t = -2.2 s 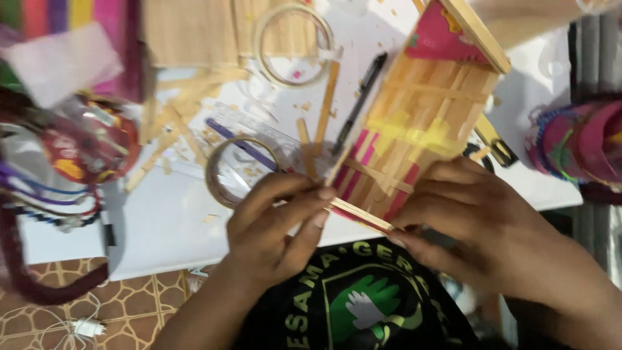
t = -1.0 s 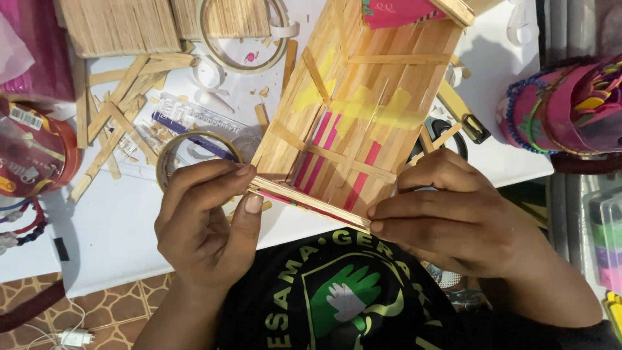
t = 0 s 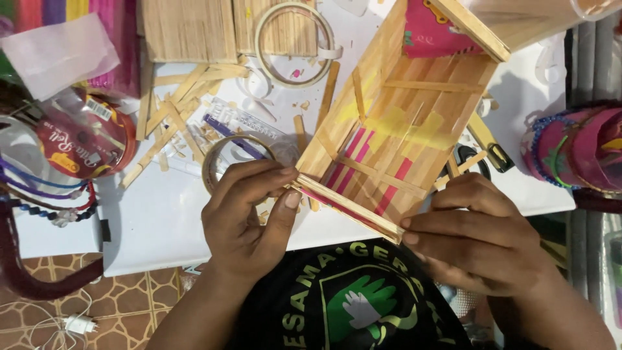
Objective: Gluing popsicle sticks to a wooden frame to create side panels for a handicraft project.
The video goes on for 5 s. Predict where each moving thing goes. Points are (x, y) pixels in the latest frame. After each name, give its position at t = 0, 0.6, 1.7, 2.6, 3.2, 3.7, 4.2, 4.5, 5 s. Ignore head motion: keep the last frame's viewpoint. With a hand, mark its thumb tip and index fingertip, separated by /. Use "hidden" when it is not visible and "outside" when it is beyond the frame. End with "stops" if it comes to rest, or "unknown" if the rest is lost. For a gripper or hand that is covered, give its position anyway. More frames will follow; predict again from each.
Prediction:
popsicle-stick roof frame with pink ends: (398, 119) (404, 116) (192, 90) (119, 115) (132, 97) (132, 52) (283, 93) (376, 120) (422, 136)
pale wooden popsicle-stick strip: (348, 206) (486, 162) (531, 196) (459, 100) (466, 68) (466, 68) hidden hidden hidden
tan wooden popsicle-stick strip: (328, 95) (328, 95) (328, 95) (328, 95) (349, 103) (440, 142) (547, 144) (581, 159) (580, 180)
left hand: (292, 191)/(288, 175) (306, 203)/(298, 176) (93, 220)/(72, 198) (42, 235)/(47, 214) (71, 240)/(46, 230) (83, 228)/(89, 204) (208, 237)/(192, 217) (280, 235)/(281, 211) (336, 230)/(342, 207)
right hand: (413, 250)/(411, 243) (541, 198)/(542, 187) (553, 154)/(546, 145) (457, 116)/(460, 112) (361, 148)/(328, 142) (450, 131)/(437, 120) (571, 84)/(524, 93) (608, 105)/(547, 97) (535, 172)/(518, 153)

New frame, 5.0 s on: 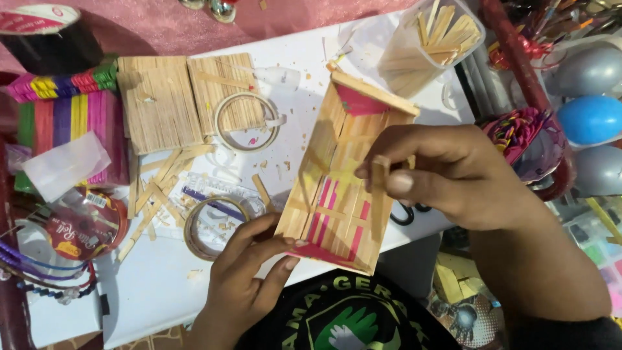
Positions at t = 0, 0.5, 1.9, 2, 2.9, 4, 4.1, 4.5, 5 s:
popsicle-stick roof frame with pink ends: (342, 170) (349, 157) (347, 165) (347, 166) (351, 169) (354, 176) (354, 176) (350, 159) (346, 151)
tan wooden popsicle-stick strip: (379, 185) (324, 233) (324, 256) (322, 256) (330, 254) (314, 252) (314, 252) (308, 228) (299, 216)
left hand: (290, 259)/(291, 239) (295, 262)/(292, 236) (310, 261)/(279, 234) (309, 260)/(282, 236) (304, 257)/(292, 238) (291, 247)/(271, 228) (290, 247)/(271, 228) (283, 224)/(269, 202) (281, 221)/(264, 195)
right hand: (391, 183)/(373, 173) (312, 216)/(299, 215) (310, 255)/(294, 252) (309, 256)/(294, 250) (309, 252)/(292, 237) (357, 284)/(349, 270) (357, 284)/(347, 268) (348, 261)/(339, 246) (337, 249)/(333, 240)

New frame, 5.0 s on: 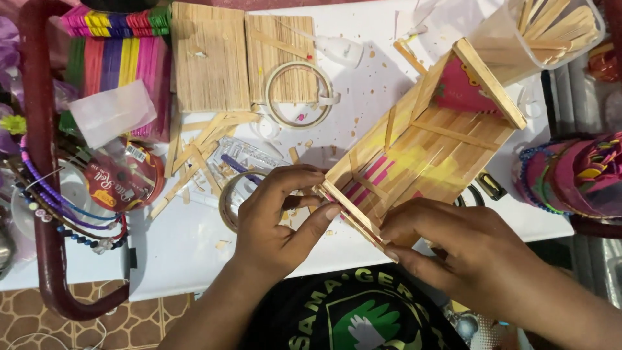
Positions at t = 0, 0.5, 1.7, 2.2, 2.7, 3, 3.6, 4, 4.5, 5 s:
popsicle-stick roof frame with pink ends: (423, 148) (422, 147) (422, 149) (417, 157) (416, 151) (413, 149) (410, 148) (411, 148) (412, 147) (418, 151)
tan wooden popsicle-stick strip: (354, 210) (353, 211) (354, 210) (356, 212) (358, 213) (355, 210) (353, 209) (352, 208) (358, 216) (364, 220)
left hand: (333, 211)/(319, 180) (336, 209)/(326, 176) (338, 210)/(330, 179) (334, 206)/(327, 184) (332, 198)/(327, 181) (333, 197)/(314, 173) (325, 190)/(316, 169) (325, 190)/(314, 169) (332, 211)/(300, 174) (323, 205)/(309, 187)
right hand: (390, 253)/(388, 243) (388, 253)/(383, 239) (387, 252)/(381, 248) (394, 250)/(382, 242) (397, 269)/(394, 248) (400, 269)/(398, 252) (396, 262)/(396, 248) (374, 266)/(396, 248) (390, 259)/(410, 253) (395, 264)/(415, 261)

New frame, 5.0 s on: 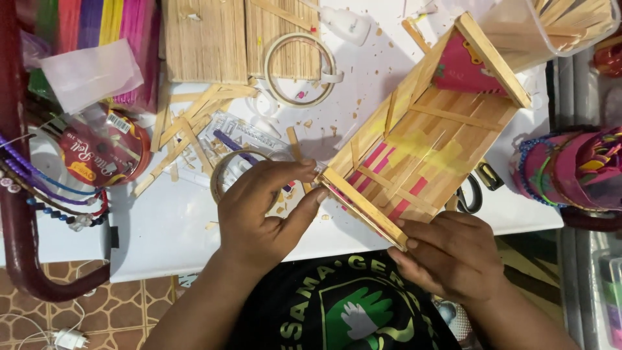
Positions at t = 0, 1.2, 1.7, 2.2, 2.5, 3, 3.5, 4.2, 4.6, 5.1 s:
popsicle-stick roof frame with pink ends: (426, 136) (425, 133) (416, 129) (412, 131) (405, 127) (395, 126) (397, 127) stops
tan wooden popsicle-stick strip: (364, 206) (376, 215) (379, 221) (396, 228) (406, 230) (393, 222) stops
left hand: (323, 188)/(309, 169) (349, 211)/(341, 174) (354, 221)/(342, 196) (386, 241)/(391, 212) (405, 231)/(412, 212) (379, 227)/(379, 218) (378, 226)/(379, 220) (371, 223)/(374, 218) (376, 225)/(377, 218) (376, 226)/(377, 220)
right hand: (392, 252)/(413, 249) (413, 254)/(424, 250) (419, 250)/(431, 249) (406, 249)/(415, 219) (401, 245)/(403, 221) (386, 234)/(384, 215) (390, 239)/(384, 214) (399, 227)/(384, 215) (400, 229)/(385, 220) (399, 234)/(390, 219)

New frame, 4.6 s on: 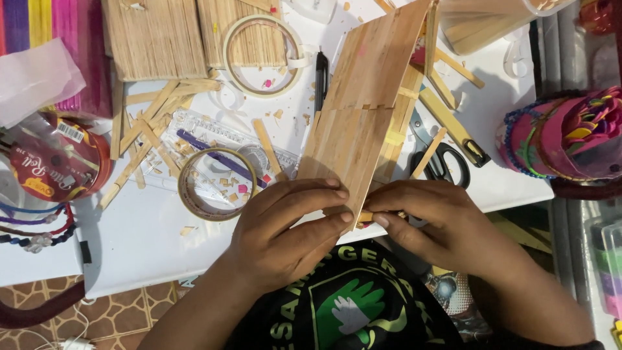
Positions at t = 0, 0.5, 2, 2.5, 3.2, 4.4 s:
tan wooden popsicle-stick strip: (367, 217) (369, 219) (367, 220) (364, 219) (323, 218) (314, 211)
left hand: (351, 221)/(350, 213) (351, 222)/(351, 216) (353, 226)/(353, 224) (350, 229)/(350, 221) (304, 229)/(310, 214) (295, 223)/(296, 205)
right hand: (379, 221)/(364, 212) (379, 226)/(369, 211) (354, 229)/(363, 211) (352, 229)/(363, 210) (319, 227)/(324, 206) (333, 221)/(317, 203)

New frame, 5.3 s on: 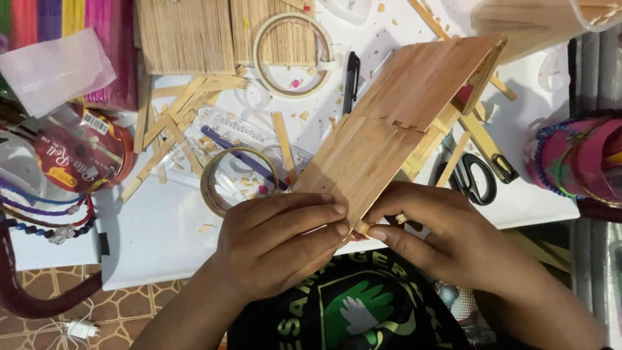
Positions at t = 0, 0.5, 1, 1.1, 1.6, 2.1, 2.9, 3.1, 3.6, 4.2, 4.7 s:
popsicle-stick roof frame with pink ends: (398, 131) (397, 132) (396, 132) (396, 132) (399, 132) (407, 127) (398, 125) (401, 124) (383, 122) (374, 111) (366, 101)
tan wooden popsicle-stick strip: (363, 227) (360, 233) (361, 232) (360, 231) (364, 225) (365, 227) (349, 228) (356, 225) (356, 224) (352, 221) (455, 177)
left hand: (348, 239)/(346, 228) (354, 243)/(352, 231) (349, 244)/(354, 238) (350, 242)/(353, 240) (354, 243)/(366, 231) (346, 228)/(350, 217) (333, 224)/(335, 217) (326, 226)/(328, 215) (308, 228)/(304, 204) (295, 222)/(285, 198) (291, 221)/(285, 203)
right hand: (376, 232)/(367, 224) (370, 240)/(358, 230) (368, 239)/(363, 227) (366, 240)/(359, 226) (360, 253)/(361, 227) (367, 235)/(370, 219) (359, 235)/(357, 219) (371, 252)/(379, 218) (392, 249)/(408, 223) (404, 246)/(402, 216) (510, 202)/(521, 184)

